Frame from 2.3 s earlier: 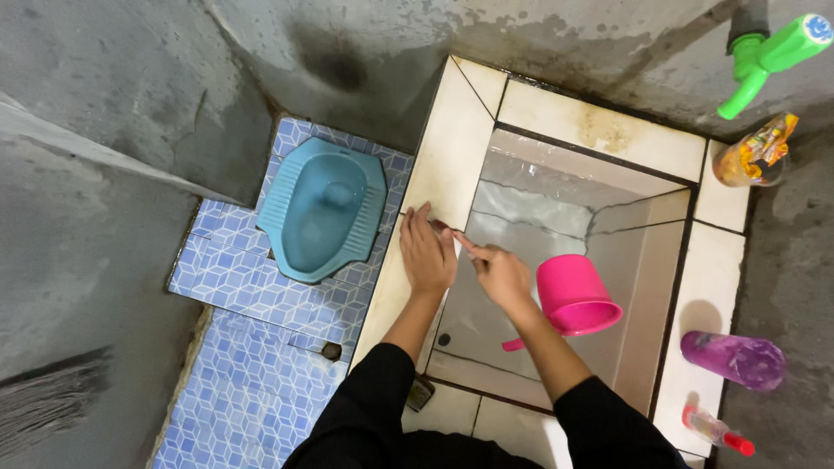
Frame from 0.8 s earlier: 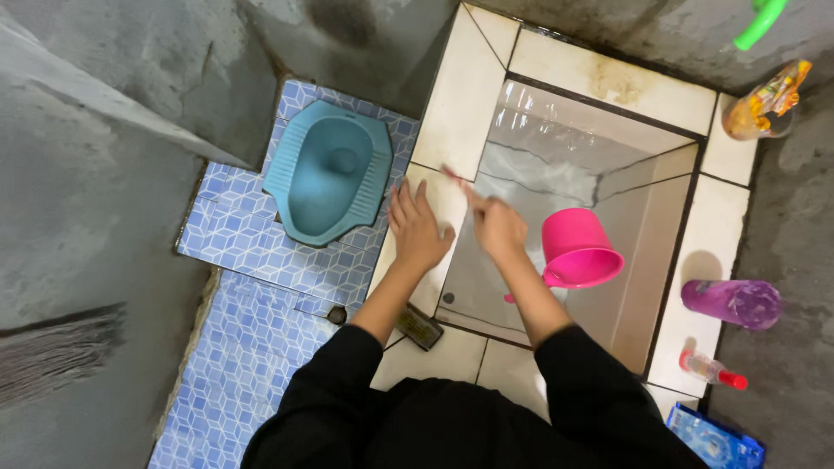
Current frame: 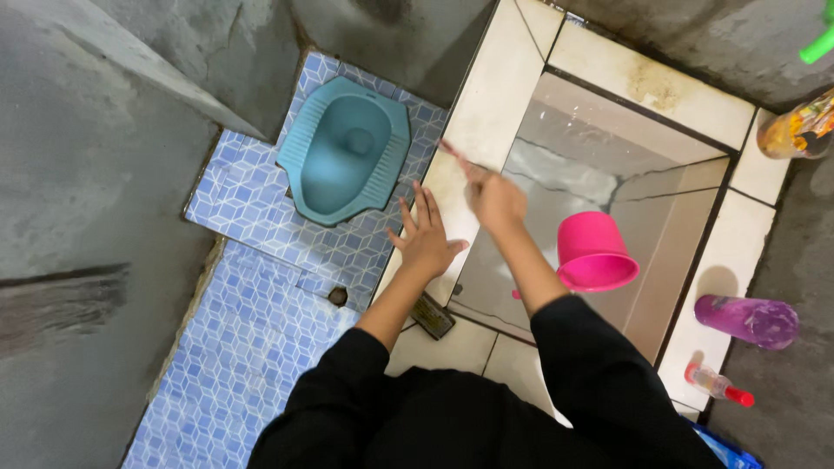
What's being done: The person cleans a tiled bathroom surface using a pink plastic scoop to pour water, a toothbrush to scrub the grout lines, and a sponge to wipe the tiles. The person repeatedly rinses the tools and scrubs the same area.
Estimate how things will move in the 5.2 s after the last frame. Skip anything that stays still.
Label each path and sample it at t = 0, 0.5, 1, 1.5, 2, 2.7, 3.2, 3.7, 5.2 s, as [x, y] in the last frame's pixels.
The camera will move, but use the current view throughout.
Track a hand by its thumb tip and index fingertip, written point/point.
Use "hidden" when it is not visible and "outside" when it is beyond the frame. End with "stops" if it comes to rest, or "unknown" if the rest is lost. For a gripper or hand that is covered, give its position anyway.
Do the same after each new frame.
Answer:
red and white toothbrush: [461, 160] [450, 201] [484, 170] [485, 173] [510, 184] [496, 226] [502, 206] [477, 223] [441, 222]
left hand: [467, 246]/[423, 189] [469, 248]/[425, 193] [471, 248]/[427, 192] [472, 246]/[425, 192] [472, 246]/[425, 192] [472, 240]/[427, 186] [462, 265]/[431, 196] [464, 263]/[432, 195] [447, 267]/[410, 205]
right hand: [475, 196]/[467, 186] [470, 210]/[459, 192] [498, 197]/[485, 174] [494, 203]/[486, 191] [513, 221]/[512, 213] [504, 248]/[499, 241] [511, 245]/[508, 241] [487, 263]/[480, 251] [459, 232]/[448, 217]

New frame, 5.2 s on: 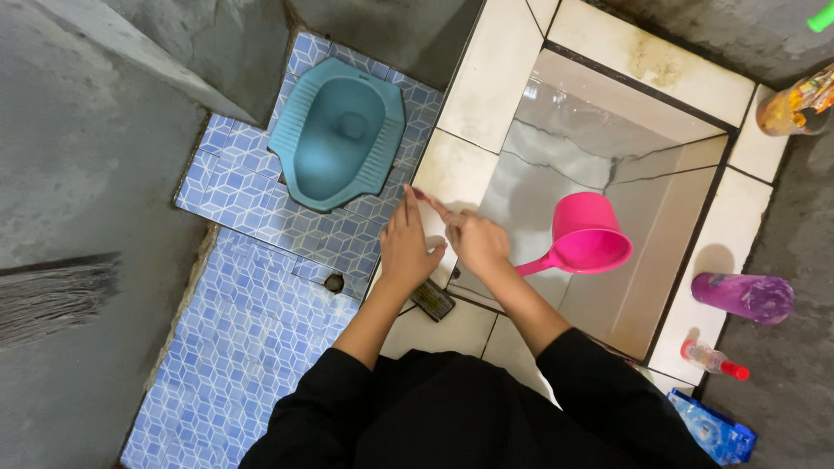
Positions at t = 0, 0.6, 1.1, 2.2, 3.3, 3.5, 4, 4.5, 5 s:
red and white toothbrush: [437, 206] [465, 158] [442, 201] [423, 254] [437, 237] [446, 220] [446, 209] [443, 243] [440, 280]
dark rectangular scrub brush: [431, 298] [431, 298] [431, 298] [418, 296] [386, 247] [387, 242] [393, 242] [393, 245] [403, 251]
left hand: [443, 251]/[405, 188] [433, 237]/[404, 181] [425, 259]/[394, 202] [412, 313]/[411, 282] [396, 250]/[374, 249] [397, 249]/[376, 246] [403, 248]/[383, 245] [404, 251]/[386, 249] [412, 257]/[390, 248]
right hand: [455, 215]/[444, 201] [473, 193]/[471, 186] [451, 235]/[446, 227] [446, 259]/[438, 252] [456, 256]/[451, 250] [456, 250]/[451, 245] [457, 249]/[451, 245] [457, 275]/[452, 272] [463, 289]/[459, 285]

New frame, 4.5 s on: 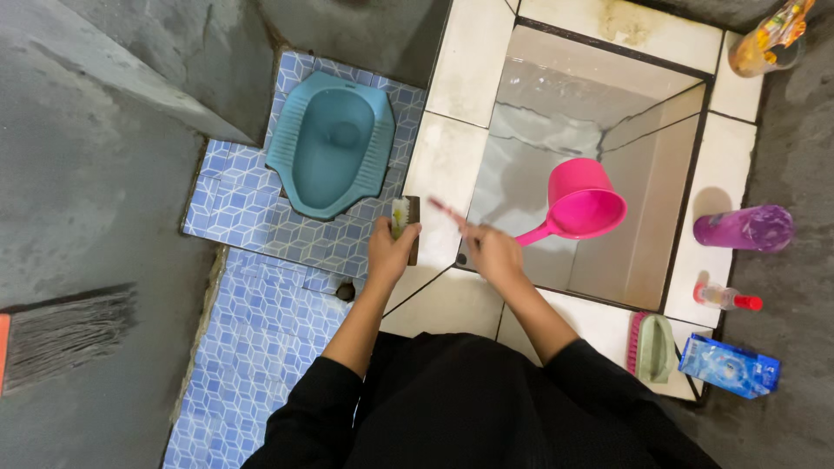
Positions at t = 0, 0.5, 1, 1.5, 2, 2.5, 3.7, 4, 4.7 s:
red and white toothbrush: [453, 216] [455, 253] [477, 238] [490, 200] [481, 180] [468, 208] [451, 251] [451, 264] [426, 300]
dark rectangular scrub brush: [405, 224] [415, 228] [419, 230] [422, 225] [419, 219] [417, 219] [402, 241] [409, 251] [391, 264]
left hand: [417, 227]/[399, 229] [426, 231]/[403, 228] [432, 231]/[410, 230] [436, 227]/[408, 224] [431, 221]/[408, 222] [426, 220]/[408, 226] [408, 246]/[393, 247] [413, 259]/[395, 257] [394, 270]/[389, 278]
right hand: [471, 245]/[465, 244] [479, 258]/[474, 255] [493, 248]/[488, 244] [502, 232]/[498, 227] [492, 223]/[489, 217] [483, 234]/[479, 229] [465, 289]/[461, 283] [461, 294]/[459, 292] [446, 313]/[442, 308]

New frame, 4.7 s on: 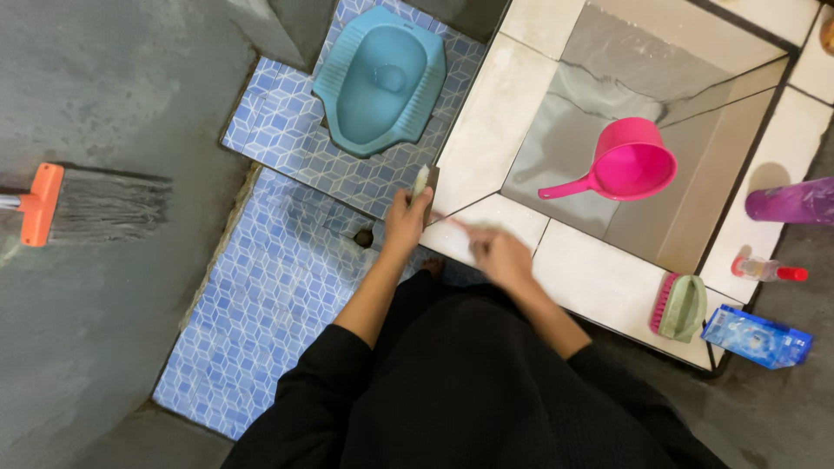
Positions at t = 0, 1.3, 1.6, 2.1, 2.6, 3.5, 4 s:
red and white toothbrush: [456, 224] [442, 241] [450, 234] [454, 218] [465, 158] [474, 207] [491, 201]
dark rectangular scrub brush: [425, 189] [410, 212] [410, 211] [413, 204] [420, 197] [432, 187] [434, 191]
left hand: [428, 190]/[421, 202] [414, 213]/[410, 222] [411, 213]/[408, 220] [416, 206]/[411, 214] [424, 201]/[417, 206] [434, 189]/[426, 194] [439, 191]/[428, 194]
right hand: [474, 238]/[470, 235] [465, 251]/[453, 246] [465, 245]/[456, 244] [469, 228]/[467, 226] [478, 201]/[473, 196] [494, 221]/[490, 216] [499, 226]/[496, 222]

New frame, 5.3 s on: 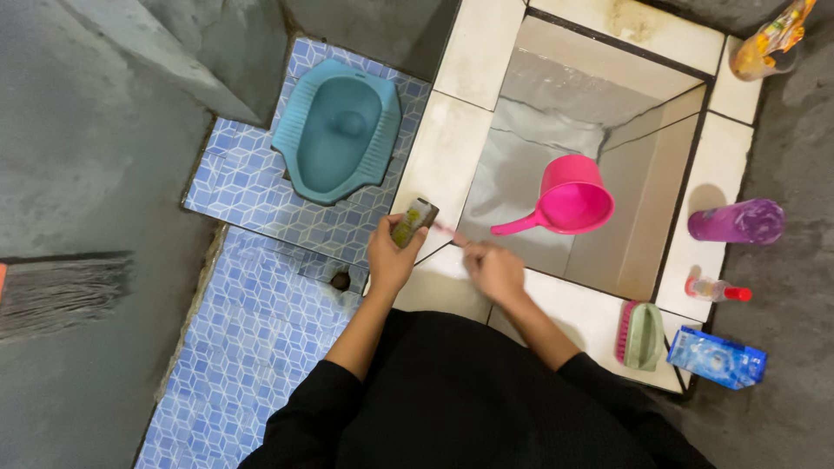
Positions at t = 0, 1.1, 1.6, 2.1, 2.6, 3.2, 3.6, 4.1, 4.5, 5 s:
red and white toothbrush: [455, 236] [485, 231] [482, 282] [461, 299] [444, 291] [471, 272] [450, 287] [425, 301] [419, 301] [432, 292]
dark rectangular scrub brush: [413, 223] [436, 207] [434, 222] [441, 218] stops
left hand: [425, 231]/[403, 218] [442, 235]/[426, 202] [412, 273]/[428, 257] [436, 315]/[413, 264] [435, 320]/[402, 258] [436, 322]/[395, 258] [436, 318]/[393, 261] [429, 314]/[386, 263] [421, 309]/[367, 269] [420, 312]/[362, 274]
right hand: [474, 251]/[464, 241] [491, 256]/[486, 238] [487, 307]/[483, 285] [476, 317]/[469, 292] [467, 306]/[457, 280] [468, 298]/[463, 276] [463, 298]/[452, 275] [457, 305]/[444, 288] [449, 308]/[435, 295] [447, 307]/[435, 293]

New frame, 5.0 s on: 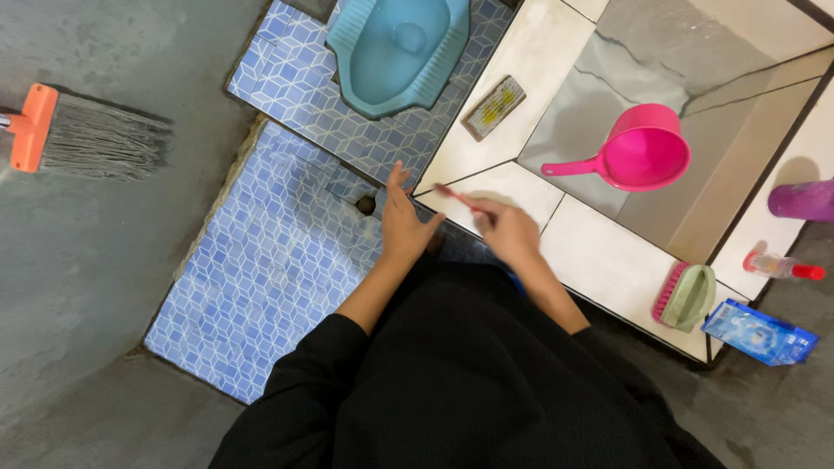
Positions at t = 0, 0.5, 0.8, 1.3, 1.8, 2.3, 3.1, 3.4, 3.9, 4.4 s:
red and white toothbrush: [464, 199] [465, 209] [449, 206] [473, 216] [477, 214] [466, 210] [512, 194] [509, 188] [517, 191] [502, 204]
left hand: [446, 219]/[396, 164] [441, 222]/[402, 167] [441, 222]/[407, 165] [441, 219]/[410, 160] [441, 216]/[411, 156] [443, 210]/[425, 153] [457, 211]/[441, 153] [456, 211]/[442, 151] [454, 213]/[448, 159] [467, 222]/[476, 170]
right hand: [477, 217]/[466, 202] [464, 222]/[456, 208] [472, 221]/[462, 208] [474, 222]/[467, 209] [472, 217]/[465, 205] [482, 222]/[475, 209] [502, 211]/[498, 200] [502, 213]/[497, 204] [511, 218]/[507, 213] [519, 225]/[512, 215]

